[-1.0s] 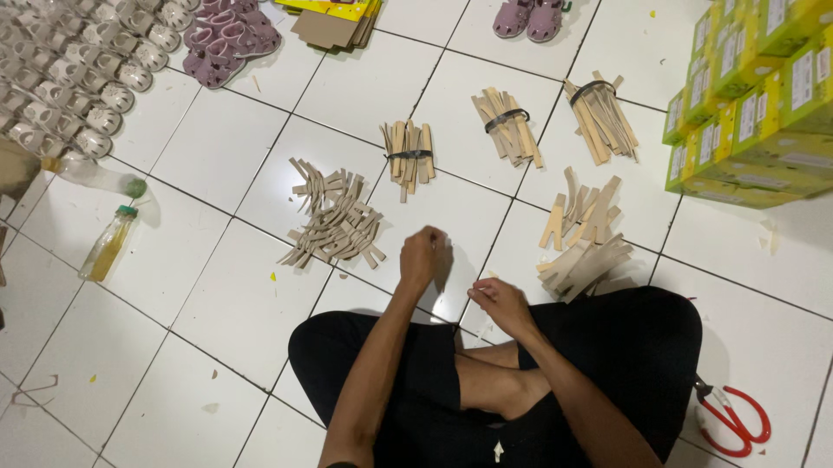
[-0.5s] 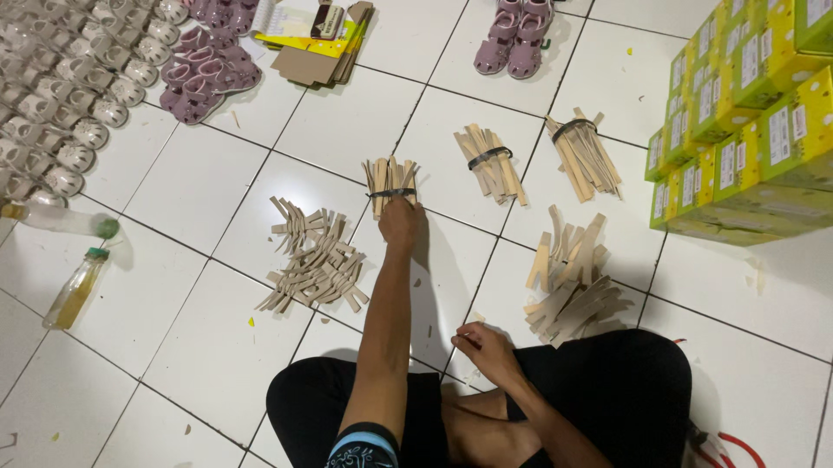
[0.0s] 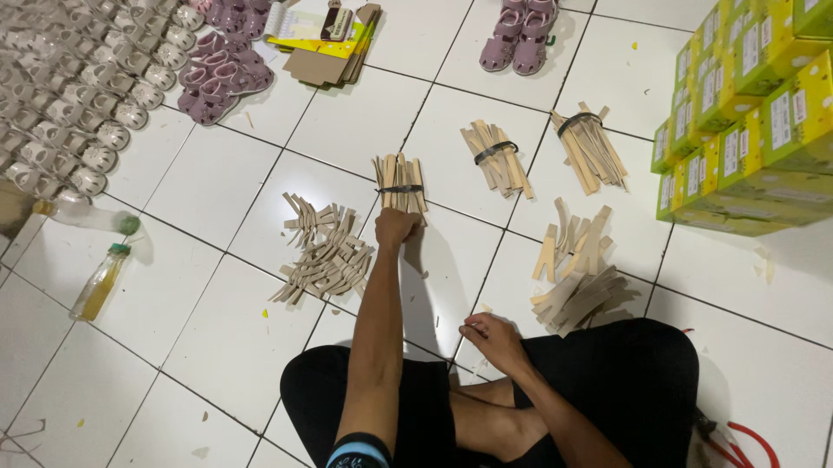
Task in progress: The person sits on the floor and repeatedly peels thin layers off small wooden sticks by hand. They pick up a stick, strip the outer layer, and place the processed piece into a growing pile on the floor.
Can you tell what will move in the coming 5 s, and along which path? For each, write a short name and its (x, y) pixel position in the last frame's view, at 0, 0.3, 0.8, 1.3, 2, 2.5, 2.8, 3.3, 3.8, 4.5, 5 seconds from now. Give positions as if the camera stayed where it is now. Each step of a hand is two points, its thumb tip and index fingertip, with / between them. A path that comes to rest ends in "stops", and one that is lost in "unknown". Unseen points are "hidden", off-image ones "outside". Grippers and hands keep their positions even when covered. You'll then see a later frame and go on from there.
thin flat beige stick: (418, 218) (470, 283) (474, 322) (479, 321) (473, 319) (481, 327) (479, 326) (474, 321) (473, 320) (477, 325) (475, 332)
left hand: (426, 213)/(419, 226) (466, 303)/(471, 306) (474, 310)/(472, 309) (477, 318)/(480, 309) (473, 311)/(470, 307) (477, 315)/(480, 312) (480, 317)/(480, 316) (478, 320)/(483, 316) (476, 313)/(472, 311) (481, 322)/(482, 317) (482, 333)/(479, 323)
right hand: (443, 317)/(452, 311) (466, 291)/(460, 289) (463, 313)/(461, 306) (471, 312)/(471, 301) (469, 310)/(464, 303) (472, 308)/(474, 304) (469, 315)/(470, 304) (468, 321)/(464, 311) (466, 311)/(471, 305) (471, 310)/(470, 299) (461, 323)/(465, 301)

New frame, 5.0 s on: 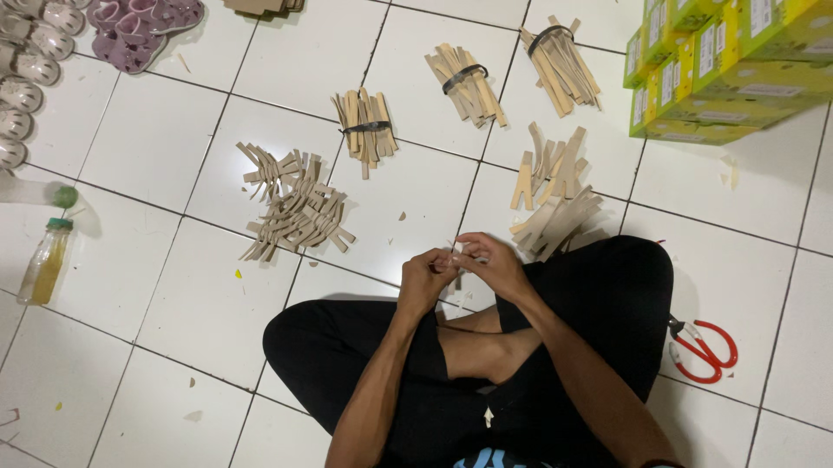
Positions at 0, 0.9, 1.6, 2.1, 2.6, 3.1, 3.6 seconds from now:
thin flat beige stick: (457, 263) (460, 260) (465, 267) (466, 263) (461, 256) (463, 255) (430, 215)
left hand: (463, 263)/(460, 255) (462, 259)/(470, 259) (467, 267)/(477, 265) (471, 272)/(472, 257) (464, 255)/(473, 253) (468, 256)/(475, 250) (438, 219)/(425, 216)
right hand: (442, 253)/(445, 232) (450, 251)/(444, 252) (457, 264)/(457, 256) (456, 238)/(449, 237) (461, 232)/(448, 239) (453, 243)/(454, 242) (446, 103)/(461, 91)

